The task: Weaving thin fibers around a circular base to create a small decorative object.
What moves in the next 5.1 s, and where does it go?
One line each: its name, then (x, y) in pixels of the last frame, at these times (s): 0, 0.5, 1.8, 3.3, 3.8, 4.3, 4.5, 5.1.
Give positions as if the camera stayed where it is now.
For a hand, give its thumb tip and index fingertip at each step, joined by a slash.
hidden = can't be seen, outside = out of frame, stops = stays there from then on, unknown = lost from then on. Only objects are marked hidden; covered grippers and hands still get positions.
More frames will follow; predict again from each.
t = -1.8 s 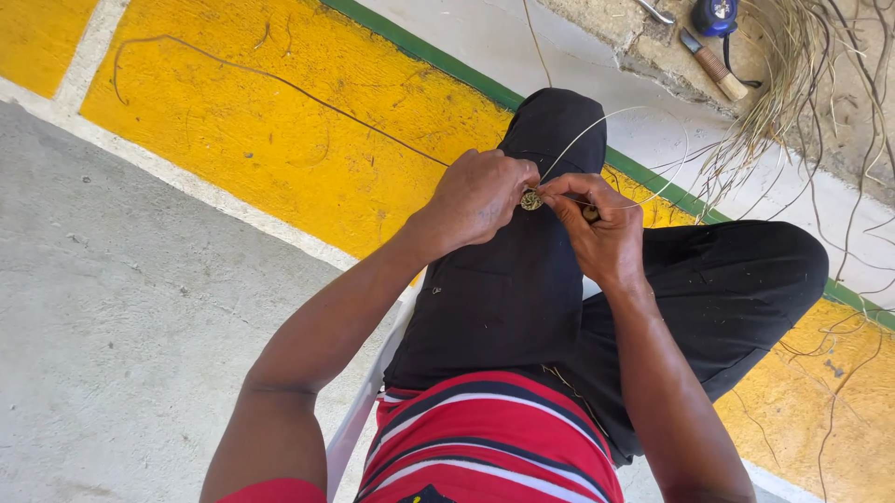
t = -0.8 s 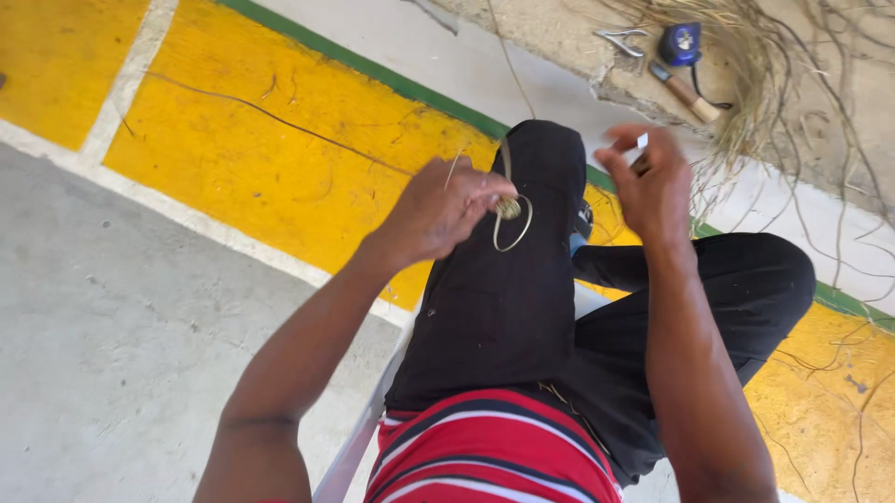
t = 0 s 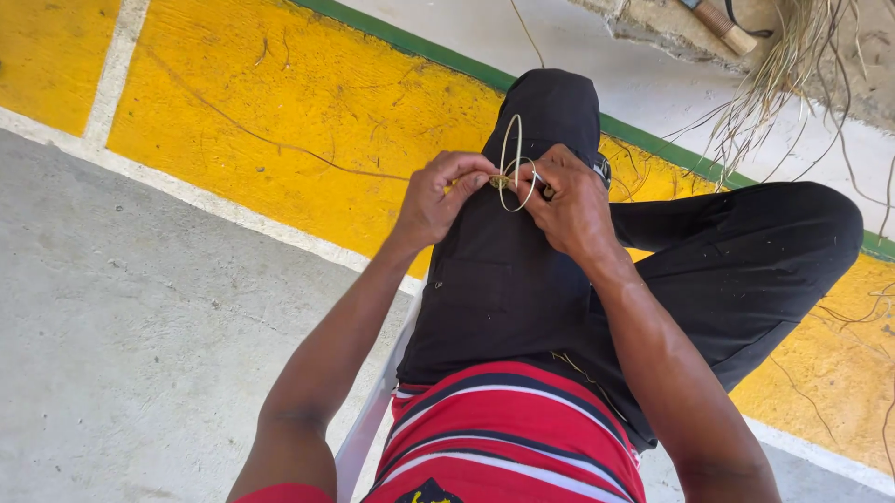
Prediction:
small round woven fiber base: (502, 182) (508, 186) (515, 182) (525, 221) (537, 235) (509, 239) (474, 184) (489, 197)
blue-handled awl: (545, 189) (552, 190) hidden (587, 225) (584, 226) (624, 133) (537, 180) (534, 197)
pale thin weaving fiber: (517, 126) (527, 131) (527, 108) (580, 132) (531, 336) (515, 321) (519, 260) (563, 218)
left hand: (484, 176)/(490, 170) (498, 193)/(504, 179) (503, 188)/(506, 163) (512, 210)/(525, 210) (518, 222)/(538, 218) (491, 223)/(509, 217) (469, 181)/(483, 178) (482, 201)/(486, 189)

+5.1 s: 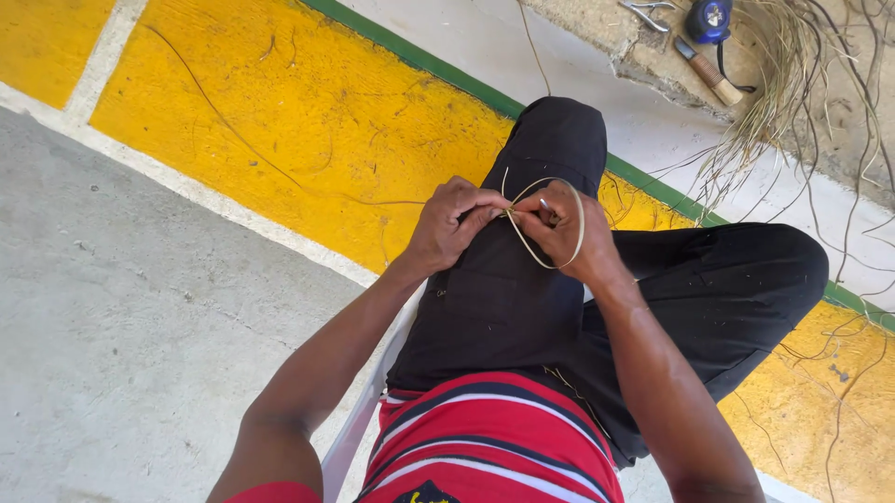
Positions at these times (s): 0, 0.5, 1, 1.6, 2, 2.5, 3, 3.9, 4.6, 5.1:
small round woven fiber base: (506, 211) (512, 217) (513, 222) (516, 225) (519, 229) (521, 222) (545, 226) (511, 214) (517, 228) (524, 241)
blue-handled awl: (550, 215) (534, 185) (517, 152) (520, 193) (488, 66) (647, 161) (590, 258) (548, 264) stops
pale thin weaving fiber: (576, 238) (533, 300) (529, 300) (523, 271) (503, 183) (541, 127) (581, 153) (577, 127) (574, 156) (582, 184)
left hand: (499, 214)/(505, 203) (503, 225)/(513, 210) (500, 232)/(516, 218) (502, 231)/(516, 222) (503, 233)/(522, 223) (517, 216)/(525, 186) (556, 195)/(537, 187) (514, 225)/(514, 216) (519, 241)/(520, 229) (523, 251)/(528, 235)
right hand: (521, 215)/(524, 206) (519, 240)/(518, 232) (503, 149)/(506, 144) (496, 190)/(495, 181) (468, 63)/(479, 62) (603, 153)/(666, 81) (562, 229)/(554, 230) (537, 268)/(539, 237) (530, 248)/(539, 246) (539, 253)/(545, 253)

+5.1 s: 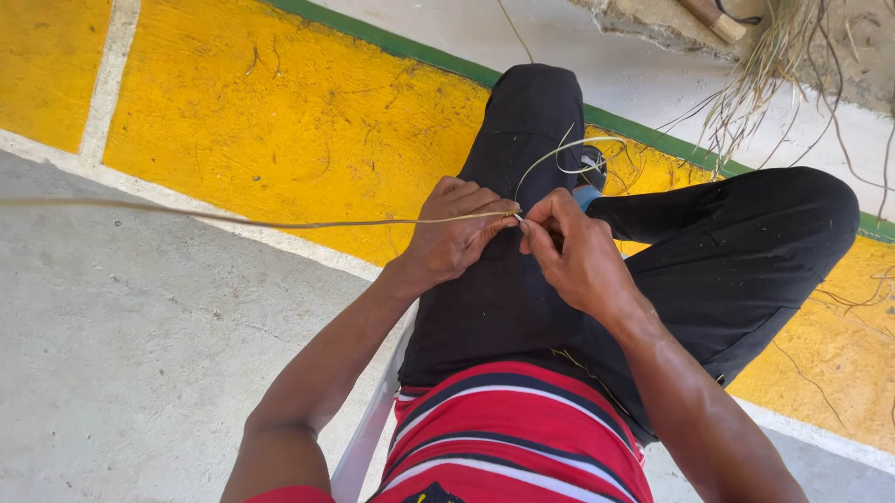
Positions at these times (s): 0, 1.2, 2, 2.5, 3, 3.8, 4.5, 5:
small round woven fiber base: (512, 214) (540, 220) (532, 217) (534, 213) (531, 213) (524, 207) (526, 213) (520, 201)
blue-handled awl: (538, 235) (587, 243) (566, 258) (558, 246) (565, 252) (553, 233) (562, 241) (559, 228)
pale thin weaving fiber: (566, 145) (577, 154) (595, 153) (598, 149) (590, 146) (573, 153) (577, 151) (559, 139)
left hand: (512, 225)/(515, 207) (542, 229)/(536, 223) (536, 234)/(535, 220) (537, 224)/(535, 207) (532, 227)/(533, 210) (529, 222)/(525, 208) (527, 226)/(528, 210) (521, 213)/(519, 200)
right hand: (529, 224)/(536, 224) (574, 245)/(581, 206) (556, 261)/(556, 229) (553, 251)/(542, 221) (548, 260)/(547, 221) (546, 246)/(539, 215) (549, 251)/(544, 213) (565, 236)/(552, 210)

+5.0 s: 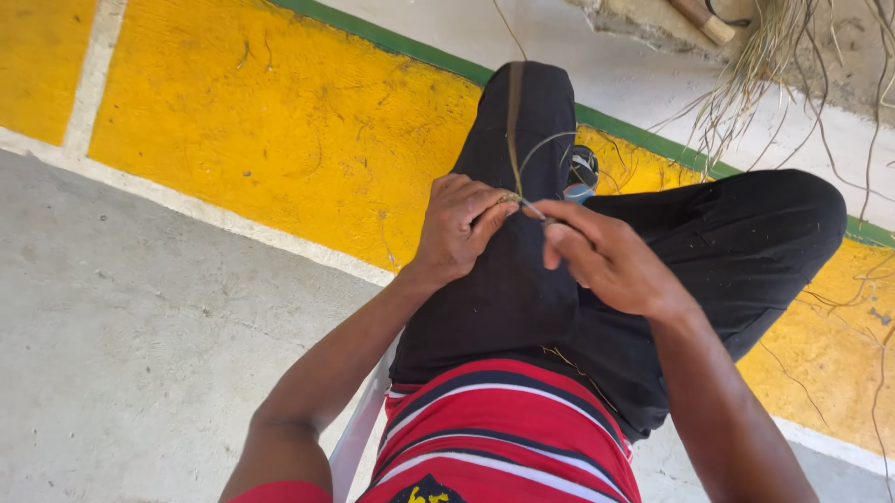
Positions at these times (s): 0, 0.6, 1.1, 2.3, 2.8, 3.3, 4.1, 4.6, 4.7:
small round woven fiber base: (512, 198) (516, 186) (516, 185) (520, 191) (514, 204) (515, 204) (504, 171) (501, 173) (512, 178)
blue-handled awl: (551, 225) (679, 165) (602, 240) (582, 217) (584, 182) (571, 198) (570, 189) (547, 192) (546, 198)
pale thin weaving fiber: (551, 137) (580, 146) (556, 102) (619, 92) (602, 266) (584, 295) (559, 119) (542, 124) (539, 135)
left hand: (513, 210)/(512, 197) (514, 194)/(526, 198) (512, 193)/(526, 195) (515, 198)/(531, 197) (507, 207)/(522, 212) (508, 207)/(524, 216) (501, 180)/(502, 167) (496, 184)/(493, 171) (492, 192)/(484, 179)
right hand: (556, 233)/(543, 207) (745, 71)/(710, 85) (624, 181)/(661, 154) (537, 198)/(540, 188) (545, 184)/(539, 174) (527, 194)/(521, 191) (521, 179)/(521, 165) (513, 188)/(516, 171) (518, 186)/(519, 171)

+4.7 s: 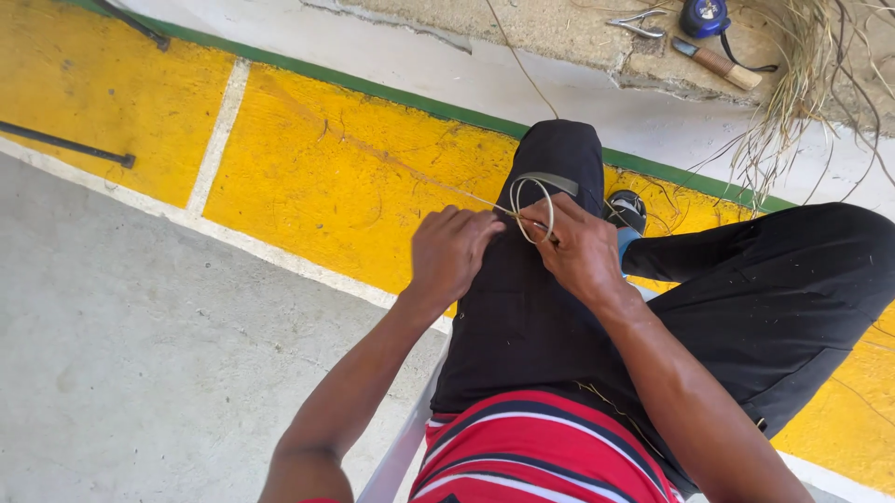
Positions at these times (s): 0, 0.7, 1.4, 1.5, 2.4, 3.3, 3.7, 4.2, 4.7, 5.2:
small round woven fiber base: (517, 217) (499, 233) (499, 230) (499, 228) (506, 240) (513, 232) (510, 246) (512, 254) (520, 257) (511, 271)
blue-handled awl: (550, 233) (537, 244) (538, 237) (538, 235) (557, 220) (621, 128) (585, 245) (562, 255) (574, 251) (563, 190)
pale thin weaving fiber: (538, 179) (515, 186) (520, 182) (517, 180) (526, 288) (520, 148) (543, 146) (564, 154) (538, 235) (526, 215)
left hand: (500, 230)/(492, 219) (492, 233)/(474, 225) (489, 235)/(493, 227) (489, 233)/(491, 225) (496, 244)/(505, 232) (500, 233)/(505, 223) (495, 237)/(508, 234) (498, 238)/(511, 244) (505, 251)/(525, 246) (492, 260)/(513, 256)
right hand: (523, 224)/(523, 211) (507, 238)/(506, 226) (509, 236)/(508, 224) (509, 234)/(508, 222) (517, 231)/(512, 216) (575, 17)/(572, 29) (538, 248)/(536, 241) (527, 253)/(519, 247) (542, 235)/(533, 228) (539, 206)/(540, 196)

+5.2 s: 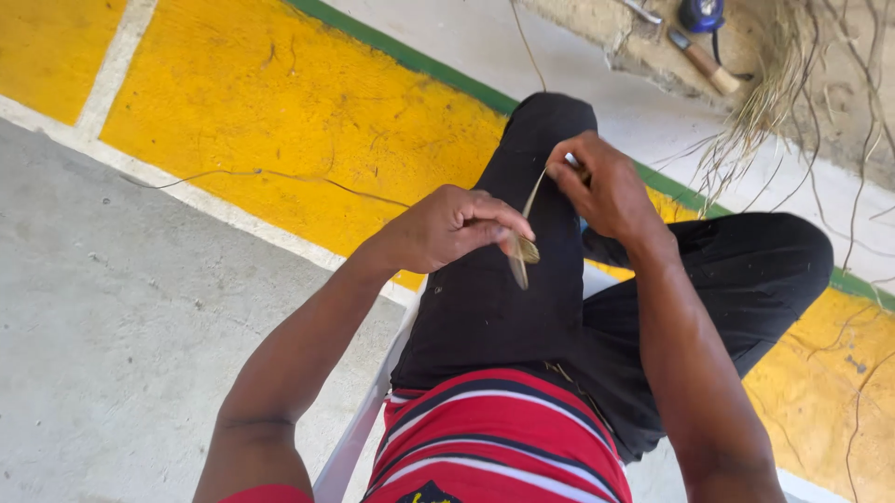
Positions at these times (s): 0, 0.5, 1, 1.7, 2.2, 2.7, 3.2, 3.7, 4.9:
small round woven fiber base: (526, 250) (488, 208) (497, 209) (501, 206) (497, 206) (499, 209) (503, 213) (505, 212) (514, 214)
blue-handled awl: (579, 169) (528, 215) (536, 216) (544, 198) (540, 217) (546, 217) (549, 215) (543, 200) hidden
pale thin weaving fiber: (536, 190) (537, 205) (538, 187) (526, 226) (548, 182) (548, 177) (543, 179) (534, 199) (485, 145)
left hand: (506, 236)/(529, 234) (476, 204)/(491, 189) (486, 208)/(495, 200) (488, 218)/(496, 203) (489, 204)/(474, 189) (489, 206)/(495, 195) (494, 215)/(499, 204) (495, 218)/(502, 207) (501, 224)/(517, 212)
right hand: (550, 183)/(553, 172) (500, 214)/(500, 208) (507, 213)/(513, 208) (514, 191)/(515, 188) (511, 214)/(514, 207) (512, 216)/(517, 205) (516, 217)/(518, 208) (514, 193)/(516, 184) outside/(437, 4)

